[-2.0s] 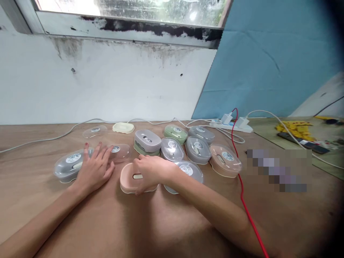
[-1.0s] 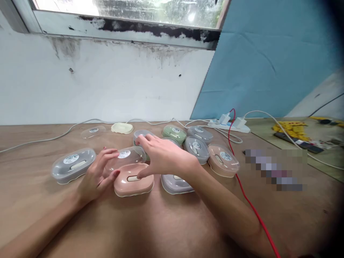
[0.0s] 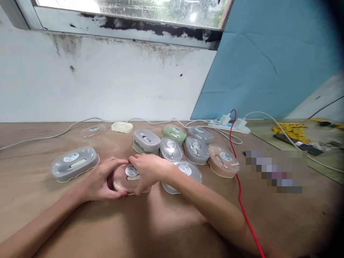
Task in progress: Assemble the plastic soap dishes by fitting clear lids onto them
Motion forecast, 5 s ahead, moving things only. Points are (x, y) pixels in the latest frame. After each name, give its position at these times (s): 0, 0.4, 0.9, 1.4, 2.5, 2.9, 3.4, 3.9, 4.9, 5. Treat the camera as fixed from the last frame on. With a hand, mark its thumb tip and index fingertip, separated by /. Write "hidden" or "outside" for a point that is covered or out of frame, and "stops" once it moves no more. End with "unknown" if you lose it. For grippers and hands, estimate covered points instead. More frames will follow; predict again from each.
pink soap dish shell: (129, 181) (130, 180) (130, 175) (131, 169) (123, 149) stops
clear lid with sticker: (130, 175) (131, 173) (130, 170) (130, 164) (122, 145) stops
gray soap dish shell: (147, 139) (147, 139) (147, 139) (145, 138) (135, 174) (136, 169) (153, 146) (142, 163) (129, 176) (131, 176)
cream soap dish base: (122, 127) (122, 127) (122, 127) (122, 127) (126, 129) (124, 123) (135, 168) (129, 177) hidden hidden
left hand: (125, 190)/(130, 163) (124, 187)/(130, 162) (123, 185)/(128, 162) (124, 178)/(127, 155) (125, 134)/(125, 129) (122, 138)/(123, 134) (131, 183)/(143, 178) (125, 182)/(120, 182) (122, 169)/(122, 162) (122, 169)/(119, 162)
right hand: (138, 193)/(132, 170) (134, 198)/(132, 167) (133, 175)/(129, 152) (144, 146)/(145, 130) (151, 187)/(133, 161) (147, 184)/(135, 156) (158, 159)/(153, 135) (152, 178)/(145, 152) (142, 189)/(133, 166) (145, 188)/(134, 165)

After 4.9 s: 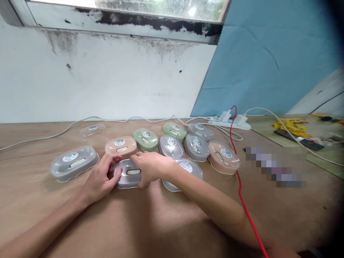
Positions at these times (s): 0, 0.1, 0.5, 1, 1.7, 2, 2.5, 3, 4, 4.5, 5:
gray soap dish shell: (129, 174) (131, 174) (132, 174) (133, 175) (140, 173) (138, 174) (134, 174) (136, 173) (135, 168) stops
clear lid with sticker: (92, 130) (92, 130) (96, 128) (110, 141) (139, 168) (140, 168) (137, 169) (138, 168) (137, 163) stops
left hand: (122, 168)/(122, 160) (122, 168)/(119, 161) (101, 126)/(95, 122) unknown
right hand: (142, 187)/(133, 164) (145, 187)/(134, 164) (147, 189)/(138, 169) (147, 190)/(139, 170) (165, 178)/(162, 154) (152, 187)/(137, 162) (149, 185)/(137, 163) (150, 185)/(140, 161) (147, 182)/(139, 160) (146, 181)/(138, 156) (144, 181)/(136, 153)

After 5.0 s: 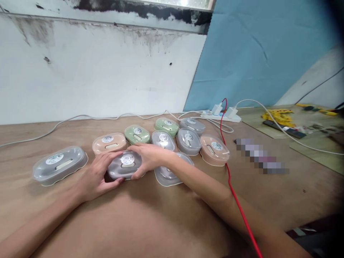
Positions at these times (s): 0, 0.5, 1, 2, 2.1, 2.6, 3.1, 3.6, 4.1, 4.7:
gray soap dish shell: (124, 166) (124, 167) (123, 166) (123, 167) (122, 169) (122, 169) (124, 170) (117, 170) (112, 141) (151, 126)
cream soap dish base: hidden hidden hidden hidden hidden hidden hidden hidden (119, 167) (126, 176)
clear lid with sticker: (126, 161) (126, 162) (124, 161) (123, 162) (122, 164) (122, 163) (140, 134) (149, 137) hidden hidden
left hand: (122, 176)/(124, 154) (120, 178)/(121, 153) (119, 177)/(120, 153) (117, 180)/(118, 153) (117, 182)/(119, 154) (118, 185)/(119, 153) (119, 186)/(113, 146) (114, 184)/(114, 152) (111, 182)/(110, 147) (113, 159)/(112, 142)
right hand: (134, 179)/(126, 151) (133, 182)/(124, 152) (129, 181)/(120, 152) (130, 182)/(117, 153) (129, 183)/(118, 154) (128, 182)/(118, 155) (142, 146)/(141, 126) (125, 186)/(113, 158) (121, 151)/(121, 141) (150, 128)/(155, 120)

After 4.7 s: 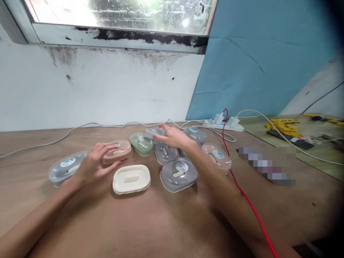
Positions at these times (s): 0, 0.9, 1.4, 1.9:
pink soap dish shell: (118, 152) (124, 147) (122, 148) (124, 143)
clear lid with sticker: (116, 146) (121, 142) (120, 143) (118, 138)
left hand: (120, 163)/(119, 148) (120, 159)/(127, 142) (116, 158)/(126, 146) (119, 146)/(125, 142)
right hand: (154, 135)/(159, 128) (124, 158)/(125, 130) (123, 161)/(126, 132) (124, 144)/(132, 131)

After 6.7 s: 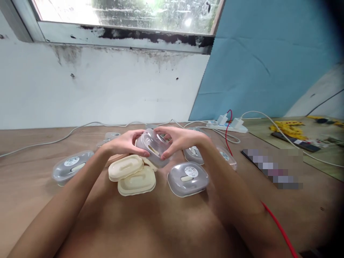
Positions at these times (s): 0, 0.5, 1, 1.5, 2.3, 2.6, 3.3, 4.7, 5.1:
gray soap dish shell: (154, 148) (132, 138) (144, 139) (157, 140) (159, 144) hidden hidden (170, 141) (170, 141)
clear lid with sticker: (157, 143) (163, 151) (169, 157) stops
cream soap dish base: hidden (127, 149) (131, 148) (137, 149) (128, 154) stops
gray soap dish shell: (72, 167) (72, 167) (72, 167) (72, 167) (73, 172) (84, 163) (118, 146) (142, 146) (142, 146)
clear lid with sticker: (71, 161) (71, 161) (71, 161) (71, 161) (72, 167) (82, 157) (114, 138) hidden (114, 148)
cream soap dish base: hidden hidden hidden hidden hidden hidden (127, 157) (154, 158) (154, 158)
left hand: (150, 155)/(157, 136) (131, 140)/(136, 124) (138, 146)/(141, 123) (135, 159)/(140, 141) (81, 177)/(91, 152) (90, 167)/(104, 147) (120, 154)/(131, 135) (148, 141)/(145, 130) (184, 199)/(190, 174)
right hand: (162, 159)/(150, 133) (167, 166)/(156, 138) (148, 154)/(143, 126) (164, 152)/(157, 135) (151, 159)/(143, 137) (134, 169)/(129, 135) (130, 163)/(121, 136) (173, 137)/(171, 129) (165, 141)/(161, 132)

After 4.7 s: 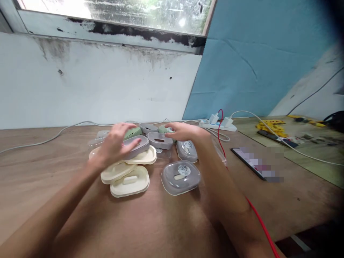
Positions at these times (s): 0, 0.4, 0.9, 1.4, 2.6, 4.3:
gray soap dish shell: (181, 177) (181, 176) (150, 166) (136, 175) (126, 176) (145, 141)
clear lid with sticker: (183, 171) (184, 170) (153, 158) (141, 151) (140, 144) hidden
left hand: (141, 140)/(138, 129) (177, 197)/(183, 172) (142, 178)/(146, 159) (130, 189)/(120, 160) (118, 194)/(113, 165) (138, 215)/(147, 190)
right hand: (166, 136)/(164, 128) (159, 141)/(154, 132) (150, 170)/(141, 142) (153, 168)/(144, 145) (134, 196)/(115, 161) unknown

